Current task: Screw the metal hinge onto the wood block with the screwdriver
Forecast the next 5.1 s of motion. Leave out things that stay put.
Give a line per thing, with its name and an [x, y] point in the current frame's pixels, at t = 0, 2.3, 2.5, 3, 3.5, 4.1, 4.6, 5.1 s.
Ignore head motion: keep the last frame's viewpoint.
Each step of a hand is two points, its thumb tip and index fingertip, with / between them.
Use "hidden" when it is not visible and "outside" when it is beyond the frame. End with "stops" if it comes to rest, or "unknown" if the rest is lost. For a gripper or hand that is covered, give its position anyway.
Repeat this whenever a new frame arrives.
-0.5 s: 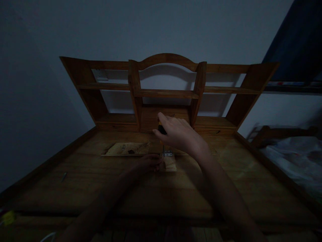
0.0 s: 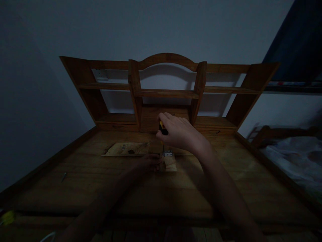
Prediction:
black and yellow screwdriver: [163, 134] [173, 131] [181, 126] [197, 120] [192, 125] [193, 125] [189, 127] [186, 129]
small metal screw: [64, 177] [64, 177] [64, 177] hidden hidden [171, 153] stops
right hand: [159, 130]/[161, 124] [172, 123]/[176, 112] [180, 119]/[185, 109] [198, 111]/[205, 107] [190, 115]/[200, 111] [190, 116]/[197, 111] [187, 118]/[195, 113] [183, 120]/[191, 115]

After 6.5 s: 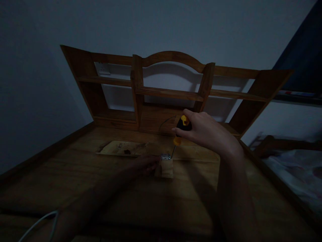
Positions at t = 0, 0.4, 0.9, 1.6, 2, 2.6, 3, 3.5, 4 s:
right hand: [176, 130]/[184, 125] [175, 129]/[184, 124] [173, 130]/[182, 125] [171, 127]/[180, 122] [172, 122]/[176, 120] [172, 131]/[176, 127] [171, 124]/[174, 121] stops

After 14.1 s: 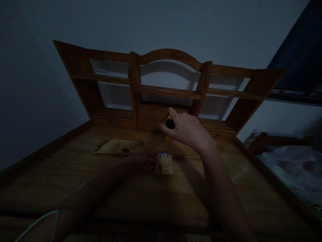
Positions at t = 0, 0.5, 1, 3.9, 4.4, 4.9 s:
right hand: [164, 125]/[169, 118] [166, 126]/[168, 120] [164, 125]/[167, 118] [167, 119]/[169, 118] [168, 124]/[168, 118] [171, 122]/[170, 117]

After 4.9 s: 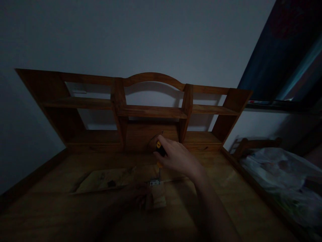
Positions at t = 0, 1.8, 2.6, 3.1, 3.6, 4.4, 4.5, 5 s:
black and yellow screwdriver: [159, 162] hidden hidden [263, 213] [254, 204] [255, 208] stops
small metal hinge: [154, 182] [154, 182] [179, 181] [174, 183] [174, 183] hidden hidden hidden
small wood block: [157, 197] [157, 197] [179, 197] [177, 200] [176, 199] [176, 183] [176, 181] [177, 180]
long wooden plank: [143, 176] [144, 175] [167, 171] [163, 174] stops
small metal screw: [159, 181] [159, 178] [182, 179] [178, 181] [178, 180] hidden hidden hidden
small metal screw: [151, 181] [151, 181] [174, 179] [171, 181] [170, 181] hidden hidden hidden
left hand: [153, 187]/[149, 197] [133, 188]/[138, 165] [156, 179]/[161, 159] [154, 182]/[159, 162] [152, 183]/[157, 163] [155, 183]/[159, 162] stops

